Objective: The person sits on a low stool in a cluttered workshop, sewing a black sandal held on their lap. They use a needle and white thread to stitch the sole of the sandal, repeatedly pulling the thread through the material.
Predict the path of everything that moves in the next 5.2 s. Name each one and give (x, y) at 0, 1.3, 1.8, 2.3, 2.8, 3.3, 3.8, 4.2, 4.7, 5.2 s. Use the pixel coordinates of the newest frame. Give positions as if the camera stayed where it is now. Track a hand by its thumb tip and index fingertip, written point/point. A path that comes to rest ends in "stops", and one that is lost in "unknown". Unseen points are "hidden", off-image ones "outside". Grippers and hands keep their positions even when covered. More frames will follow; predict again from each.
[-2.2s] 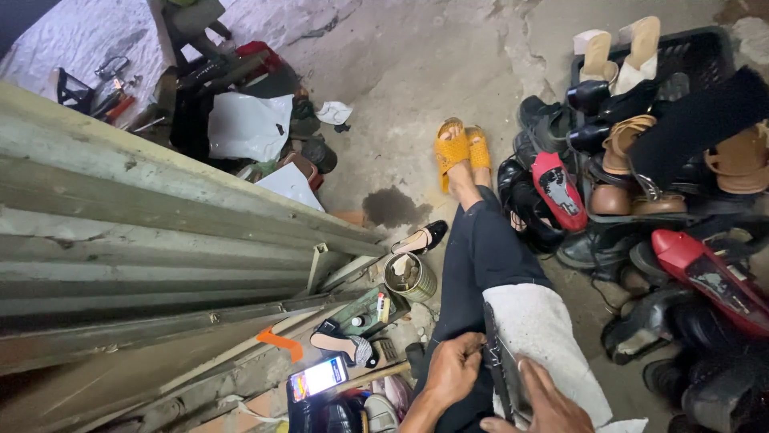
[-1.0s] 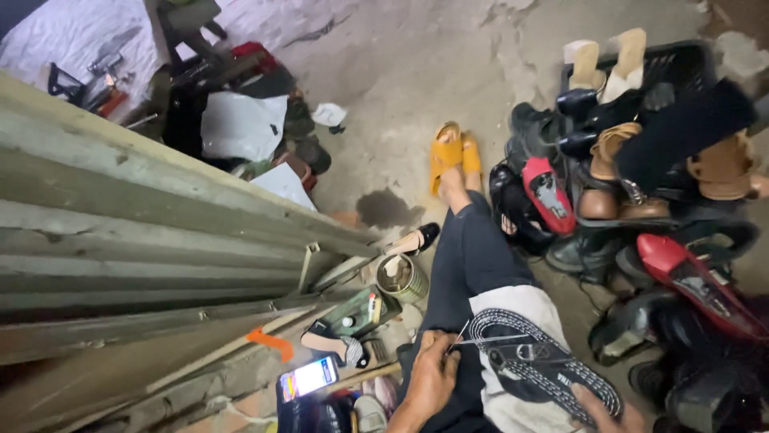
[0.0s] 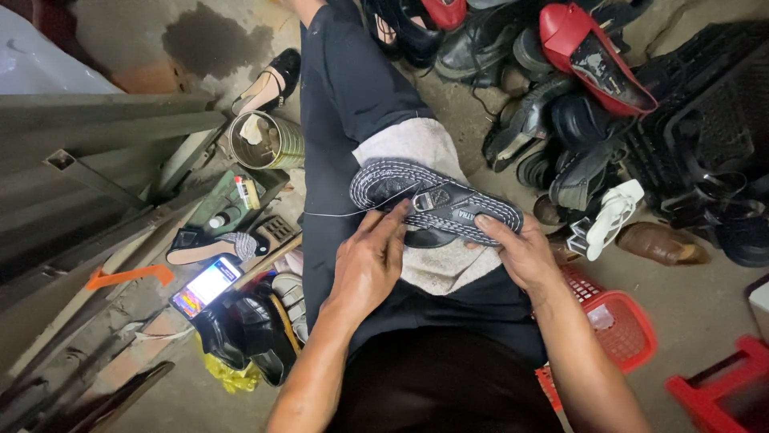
black sandal with white stitching: (435, 206) (383, 227) (366, 242) (373, 242) (365, 244) (359, 246) (403, 223) (410, 224) (410, 222) (416, 218)
sewing awl needle: (400, 216) (343, 217) hidden hidden hidden (297, 248) (365, 238) (355, 214) (367, 243) (358, 211)
white thread: (358, 212) (374, 213) (430, 213) (365, 235) (352, 228) (333, 224) (346, 219) (377, 195) (343, 219) (381, 201)
left hand: (399, 233)/(410, 204) (348, 218)/(361, 205) (336, 222)/(345, 221) (332, 223)/(347, 216) (344, 231)/(350, 215) (316, 244)/(310, 249) (401, 236)/(376, 233) (371, 205)/(367, 180) (389, 236)/(388, 246) (367, 203)/(369, 202)
right hand: (477, 218)/(473, 211) (398, 282)/(384, 221) (466, 184)/(474, 171) (390, 233)/(374, 242) (378, 226)/(353, 199) (380, 236)/(376, 239) (409, 276)/(423, 206) (430, 238)/(419, 204) (424, 233)/(414, 209) (440, 221)/(439, 224)

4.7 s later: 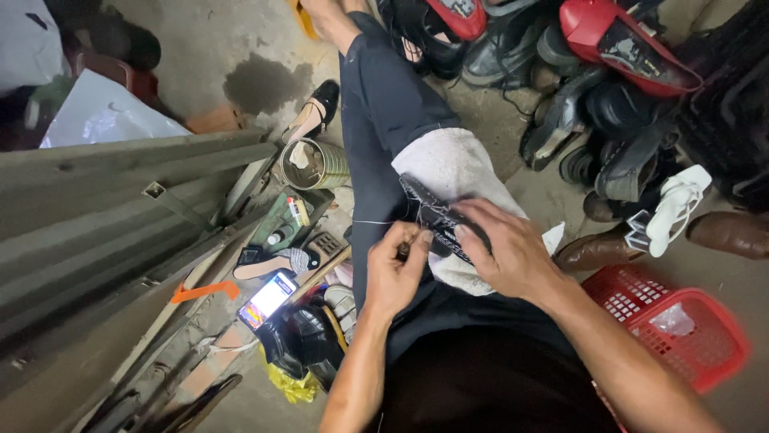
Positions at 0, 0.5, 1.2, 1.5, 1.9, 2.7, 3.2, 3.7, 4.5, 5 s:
black sandal with white stitching: (445, 220) (451, 217) (449, 218) (450, 217) (442, 226) (415, 240) (410, 241) (417, 232) (433, 229) (434, 229)
sewing awl needle: (406, 244) (396, 215) (408, 211) (412, 209) (341, 258) (372, 235) (378, 236) (387, 237) (402, 236) (404, 234)
white thread: (382, 223) (417, 204) (416, 201) (419, 204) (384, 222) (410, 211) (387, 218) (373, 216) stops
left hand: (426, 236)/(426, 245) (404, 208)/(405, 206) (402, 211)/(412, 204) (417, 203)/(421, 199) (322, 266)/(325, 276) (384, 233)/(373, 205) (382, 235)/(393, 223) (397, 232)/(407, 217) (411, 231)/(418, 218) (412, 233)/(419, 220)
right hand: (459, 230)/(448, 208) (474, 218)/(474, 222) (473, 219)/(475, 224) (474, 219)/(476, 223) (452, 251)/(451, 227) (539, 191)/(550, 164) (422, 220)/(436, 231) (430, 288)/(431, 212) (434, 280)/(443, 230) (438, 264)/(444, 230)

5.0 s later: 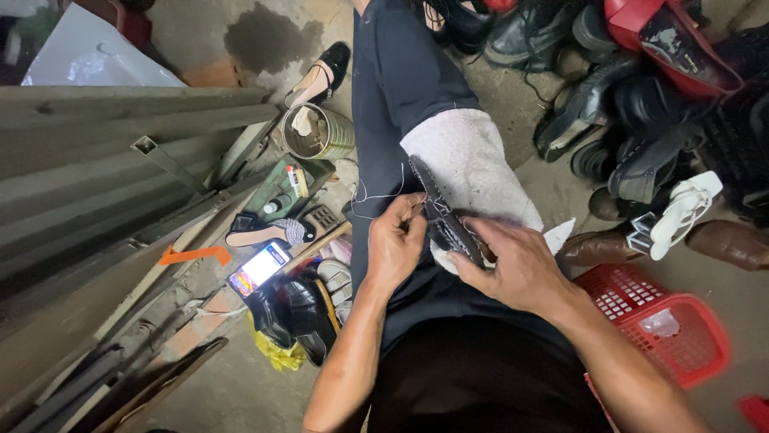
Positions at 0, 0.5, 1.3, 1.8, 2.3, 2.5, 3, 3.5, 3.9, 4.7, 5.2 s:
black sandal with white stitching: (445, 215) (450, 212) (452, 215) (454, 215) (453, 216) (454, 214) (464, 210) (464, 208) (469, 208) (474, 203) (475, 203)
sewing awl needle: (411, 216) (404, 210) (405, 227) (406, 228) (406, 228) (403, 223) (414, 232) (426, 230) (426, 221) (439, 214) (441, 211)
left hand: (419, 216)/(427, 204) (408, 224)/(415, 207) (404, 248)/(409, 218) (405, 246)/(409, 224) (406, 247)/(410, 222) (401, 241)/(405, 217) (413, 245)/(420, 218) (425, 245)/(437, 224) (423, 235)/(434, 213) (437, 234)/(448, 208) (436, 230)/(447, 208)
right hand: (446, 252)/(454, 217) (464, 240)/(461, 202) (467, 239)/(465, 204) (465, 246)/(465, 207) (469, 245)/(463, 208) (473, 240)/(469, 211) (494, 230)/(487, 202) (496, 226)/(488, 201) (506, 223)/(497, 201) (517, 217)/(504, 201) (519, 218)/(504, 205)

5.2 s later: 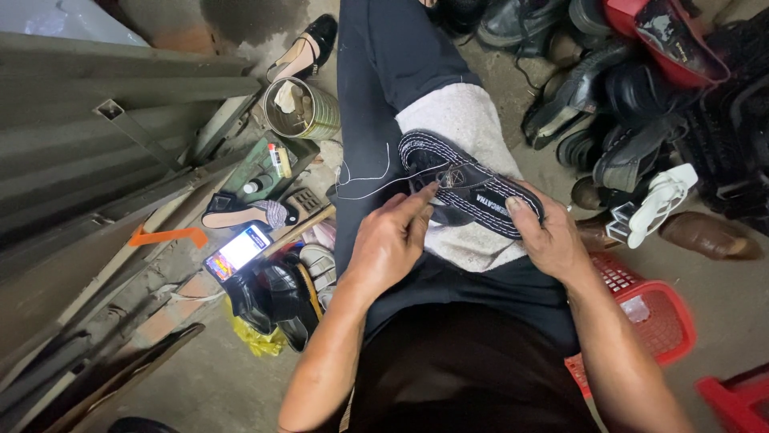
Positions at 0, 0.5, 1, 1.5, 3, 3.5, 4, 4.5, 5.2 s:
black sandal with white stitching: (466, 185) (460, 192) (434, 200) (430, 215) (409, 213) (405, 216) (406, 217) (443, 196) (451, 199)
sewing awl needle: (433, 191) (420, 198) (404, 194) (397, 194) (381, 205) (348, 210) (357, 218) (378, 210) (408, 195)
left hand: (427, 210)/(439, 188) (415, 214)/(432, 192) (397, 202)/(419, 196) (400, 197)/(410, 191) (393, 217)/(383, 205) (357, 210)/(349, 234) (372, 212)/(371, 228) (394, 209)/(390, 224) (424, 187)/(427, 180)
right hand: (510, 200)/(495, 187) (479, 227)/(485, 184) (452, 247)/(444, 209) (419, 280)/(431, 205) (424, 210)/(409, 177) (435, 220)/(430, 225) (392, 297)/(394, 242) (464, 226)/(461, 194) (477, 219)/(463, 194)

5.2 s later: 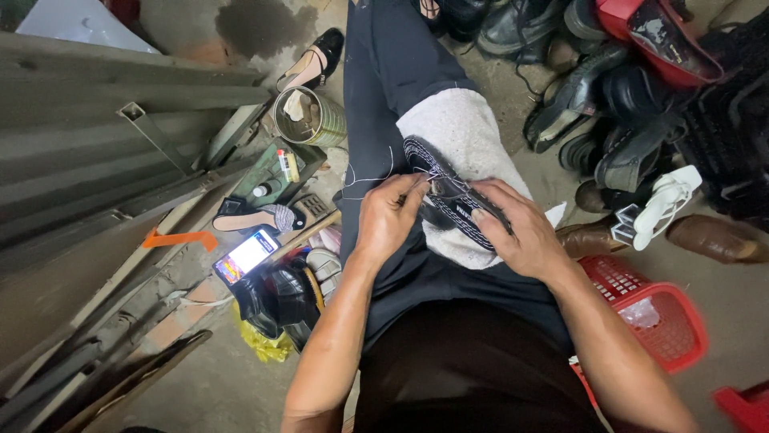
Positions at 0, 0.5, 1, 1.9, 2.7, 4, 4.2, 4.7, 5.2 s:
black sandal with white stitching: (453, 196) (451, 193) (451, 195) (453, 195) (426, 208) stops
sewing awl needle: (411, 192) (414, 201) (425, 214) (408, 188) (252, 235) (383, 205) stops
white thread: (387, 178) (390, 178) (396, 174) (412, 178) (432, 186) (446, 180) (418, 189) (413, 194) (416, 196)
left hand: (426, 185)/(429, 178) (417, 205)/(411, 223) (442, 215)/(423, 237) (418, 187)/(414, 184) (266, 223)/(267, 224) (392, 200)/(400, 191) (395, 201)/(402, 189) stops
right hand: (478, 213)/(464, 190) (475, 215)/(463, 191) (474, 215)/(468, 198) (476, 211)/(484, 214) (656, 136)/(627, 181) (498, 160)/(503, 183) (479, 184)/(486, 219) (429, 273)/(428, 179) (426, 283)/(438, 205)

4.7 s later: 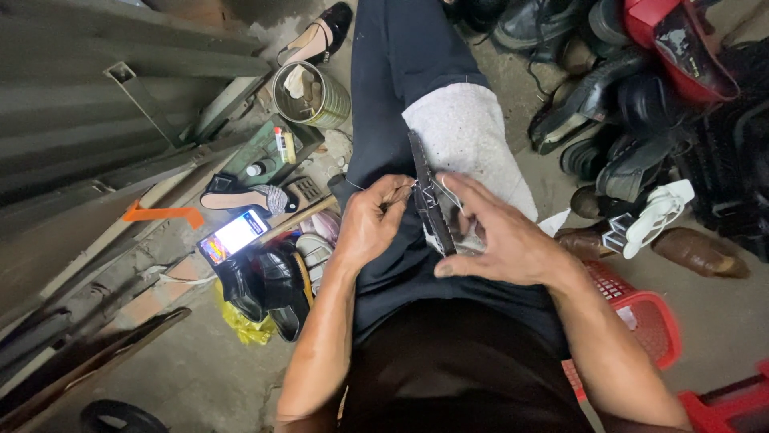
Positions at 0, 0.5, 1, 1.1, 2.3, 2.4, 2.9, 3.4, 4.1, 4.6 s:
black sandal with white stitching: (430, 198) (434, 199) (435, 202) (435, 202) (465, 253) (472, 261) (501, 300) (560, 233) (566, 227) (570, 228)
sewing awl needle: (394, 196) (397, 197) (402, 199) (402, 199) (422, 258) (430, 264) (444, 290) (481, 233) (548, 212) (579, 180)
white thread: (423, 188) (426, 190) (428, 191) (428, 191) (419, 248) (425, 255) (426, 275) (504, 196) (483, 170) (563, 177)
left hand: (405, 193)/(412, 181) (408, 194)/(415, 181) (411, 196)/(418, 184) (411, 197)/(418, 184) (445, 268)/(438, 233) (450, 274)/(445, 247) (473, 300)/(472, 284) (517, 236)/(525, 195) (514, 236)/(557, 216) (502, 180)/(538, 200)
right hand: (437, 272)/(442, 174) (432, 282)/(448, 201) (436, 269)/(448, 216) (437, 268)/(449, 216) (515, 310)/(509, 249) (525, 324)/(520, 260) (494, 376)/(560, 296) (552, 299)/(645, 240) (581, 286)/(659, 219) (582, 277)/(641, 210)

